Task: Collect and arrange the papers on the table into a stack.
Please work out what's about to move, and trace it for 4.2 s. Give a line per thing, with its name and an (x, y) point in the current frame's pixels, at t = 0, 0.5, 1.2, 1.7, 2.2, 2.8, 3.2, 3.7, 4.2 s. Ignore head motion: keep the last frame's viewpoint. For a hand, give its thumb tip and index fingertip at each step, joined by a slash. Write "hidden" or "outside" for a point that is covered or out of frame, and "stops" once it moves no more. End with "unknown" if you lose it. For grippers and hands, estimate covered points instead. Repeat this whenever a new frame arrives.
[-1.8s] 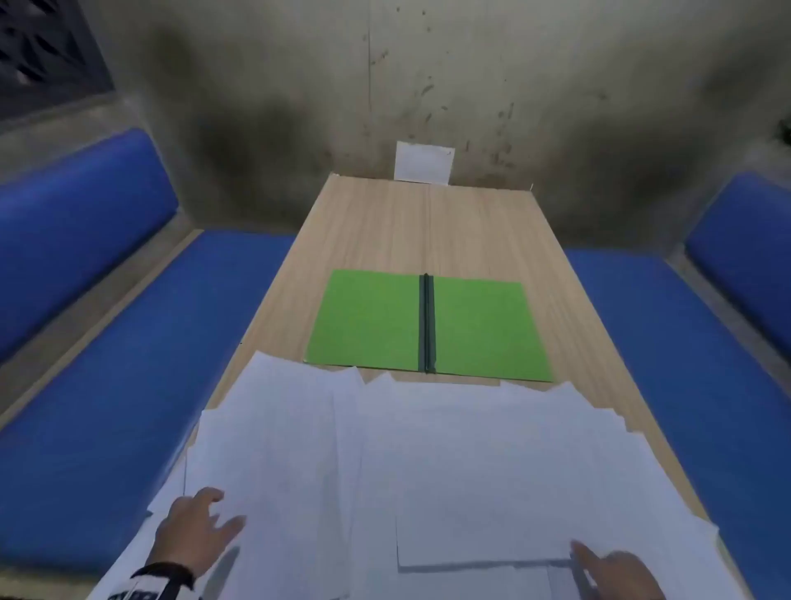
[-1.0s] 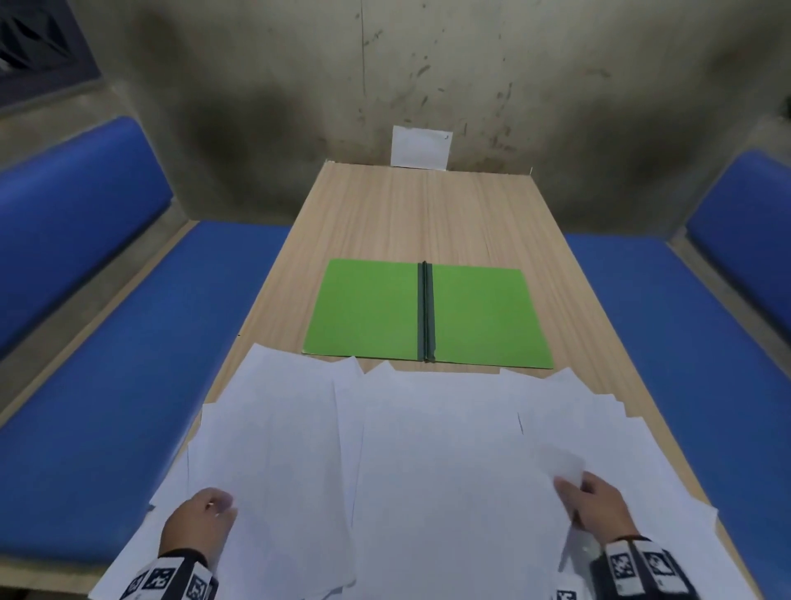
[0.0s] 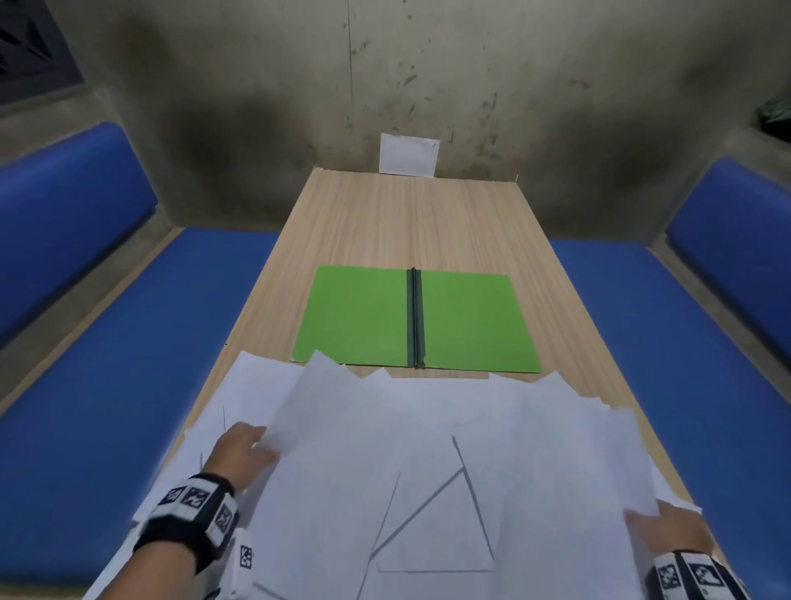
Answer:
white paper sheets: (433, 489) (458, 487) (440, 494) (489, 445) (445, 460) (428, 442) (428, 451) (439, 468) (396, 499)
left hand: (272, 452)/(275, 443) (301, 453)/(299, 414) (306, 486)/(304, 478) (327, 476)/(329, 462) (374, 441)/(371, 431) (386, 434)/(372, 401) (386, 442)/(386, 418) (373, 441)/(373, 438) (236, 538)/(183, 523)
right hand: (626, 512)/(633, 527) (655, 529)/(675, 503) (588, 528)/(588, 514) (578, 461)/(569, 428) (490, 471)/(486, 452) (486, 425)/(486, 394) (532, 385)/(524, 429) (490, 463)/(491, 467) (561, 526)/(566, 530)

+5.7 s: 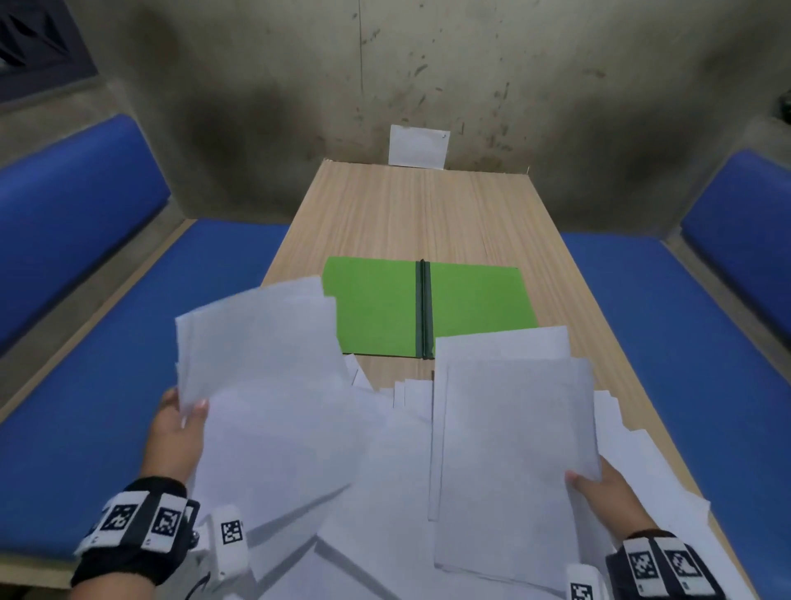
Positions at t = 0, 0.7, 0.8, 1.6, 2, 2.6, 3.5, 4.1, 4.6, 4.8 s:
white paper sheets: (395, 445) (318, 409) (322, 408) (420, 409) (425, 374) (417, 431) (396, 458) (377, 472) (378, 480) (384, 479)
left hand: (202, 403)/(201, 393) (179, 381)/(171, 378) (195, 379)/(190, 375) (341, 392)/(338, 390) (359, 391)/(334, 349) (348, 342)/(363, 346) (338, 423)/(341, 432) (240, 445)/(235, 444) (247, 457)/(244, 463) (240, 467)/(232, 472)
right hand: (573, 474)/(569, 456) (529, 477)/(526, 481) (524, 483)/(522, 484) (495, 407)/(477, 395) (479, 417)/(482, 394) (501, 348)/(486, 377) (514, 427)/(517, 428) (619, 526)/(636, 529) (618, 531)/(628, 530) (584, 499)/(581, 492)

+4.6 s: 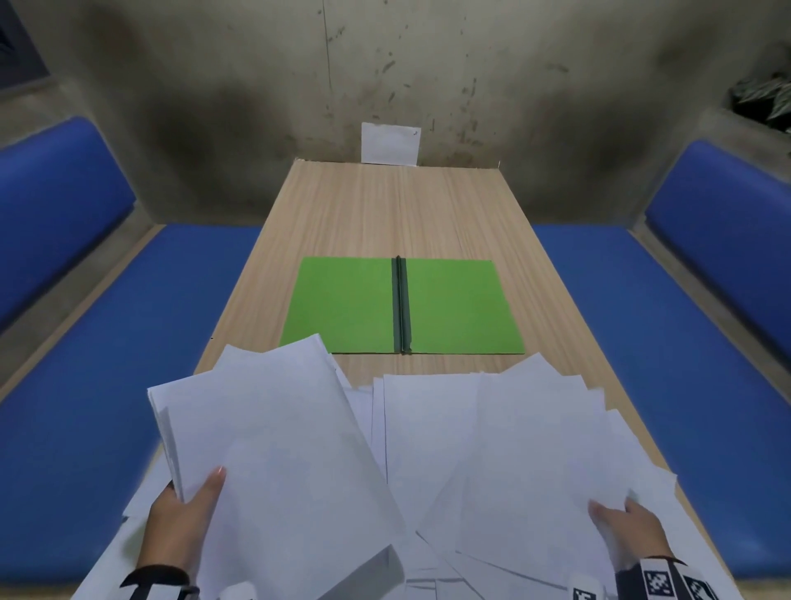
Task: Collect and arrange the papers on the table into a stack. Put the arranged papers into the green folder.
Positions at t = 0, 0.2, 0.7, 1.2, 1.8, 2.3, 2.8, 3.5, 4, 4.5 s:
white paper sheets: (358, 476) (365, 475) (350, 476) (394, 477) (390, 473) (385, 463) (424, 481) (415, 406) (414, 411) (400, 417)
left hand: (222, 462)/(220, 469) (215, 473)/(208, 479) (220, 482)/(212, 487) (214, 430)/(199, 425) (209, 410)/(204, 387) (248, 412)/(255, 406) (305, 464)/(311, 454) (307, 372)/(314, 351) (349, 393)/(348, 372) (345, 394)/(335, 356)
right hand: (592, 507)/(601, 506) (559, 479)/(556, 474) (492, 474)/(494, 462) (560, 493)/(562, 487) (556, 496)/(559, 489) (556, 495)/(556, 489) (555, 496)/(554, 489) (561, 437)/(564, 417) (478, 411)/(470, 386) (460, 395)/(467, 369)

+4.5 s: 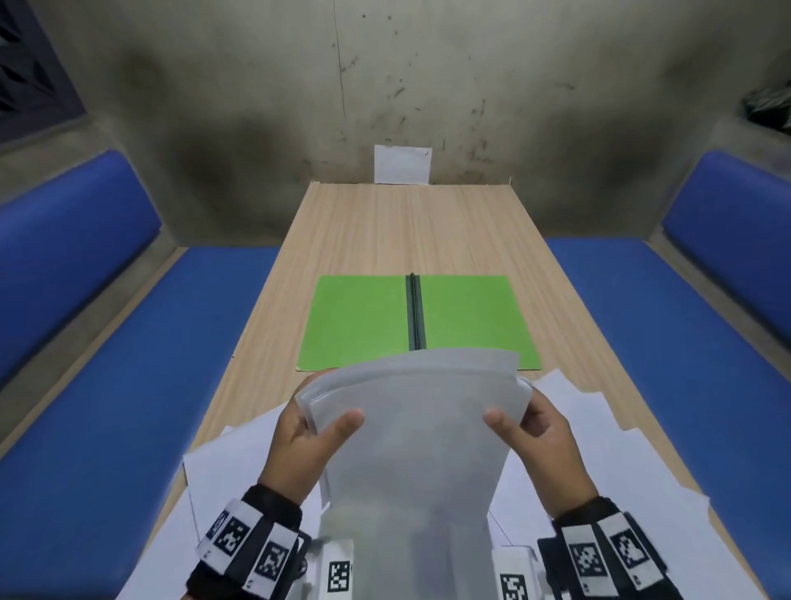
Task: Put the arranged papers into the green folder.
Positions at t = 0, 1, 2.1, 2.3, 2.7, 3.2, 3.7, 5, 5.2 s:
white paper sheets: (418, 435) (417, 443) (505, 494) (483, 490) (463, 488) (449, 467) (449, 422) (400, 494) (401, 474)
left hand: (365, 413)/(354, 375) (377, 445)/(363, 420) (358, 574)/(319, 493) (356, 551)/(320, 476) (362, 502)/(294, 448) (308, 438)/(301, 433) (252, 380)/(241, 381) (371, 503)/(355, 492) (363, 486)/(351, 470)
right hand: (477, 413)/(484, 387) (454, 434)/(462, 415) (571, 519)/(578, 521) (550, 510)/(554, 510) (546, 510)/(550, 511) (534, 499)/(547, 509) (576, 421)/(558, 426) (452, 509)/(445, 493) (438, 483)/(470, 439)

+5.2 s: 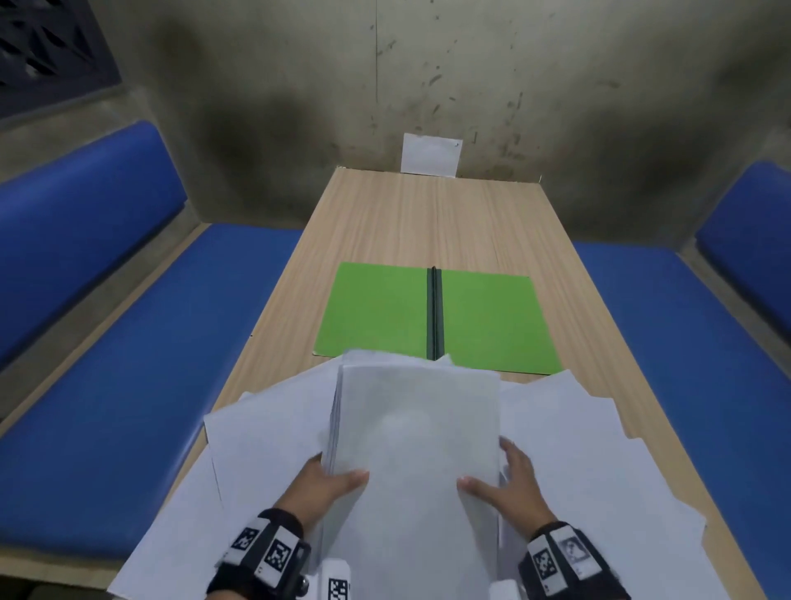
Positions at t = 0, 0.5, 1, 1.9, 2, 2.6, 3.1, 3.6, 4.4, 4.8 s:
white paper sheets: (414, 468) (428, 429) (428, 440) (426, 446) (428, 451) (458, 445) (500, 424) (464, 478) (441, 489) (435, 495)
left hand: (378, 478)/(364, 459) (386, 468)/(368, 438) (369, 450)/(368, 436) (374, 434)/(370, 427) (374, 437)/(371, 430) (392, 447)/(398, 431) (337, 486)/(324, 440) (310, 473)/(308, 485) (242, 474)/(227, 454) (241, 501)/(213, 483)
right hand: (450, 481)/(484, 440) (479, 465)/(479, 443) (512, 461)/(502, 457) (484, 518)/(490, 423) (473, 536)/(473, 434) (496, 470)/(501, 438) (539, 455)/(542, 454) (556, 517)/(577, 520) stops

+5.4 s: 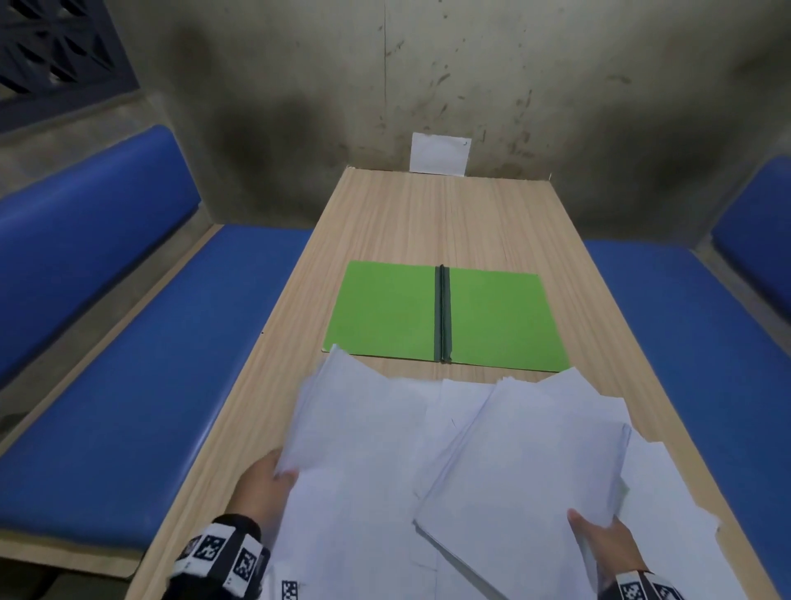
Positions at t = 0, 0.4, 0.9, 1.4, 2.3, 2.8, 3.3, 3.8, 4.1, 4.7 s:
white paper sheets: (451, 482) (432, 433) (438, 434) (443, 425) (411, 446) (459, 497) (444, 494) (446, 498) (434, 501) (427, 492)
left hand: (297, 469)/(301, 453) (340, 417)/(340, 403) (382, 437)/(361, 406) (397, 447)/(368, 409) (303, 409)/(295, 416) (320, 487)/(309, 492) stops
right hand: (567, 514)/(584, 519) (521, 477)/(515, 472) (502, 444)/(487, 442) (486, 448)/(490, 418) (621, 532)/(681, 520) (668, 564)/(697, 571) (593, 488)/(609, 508) (621, 496)/(629, 495) (589, 535)/(601, 538) (553, 496)/(558, 489)

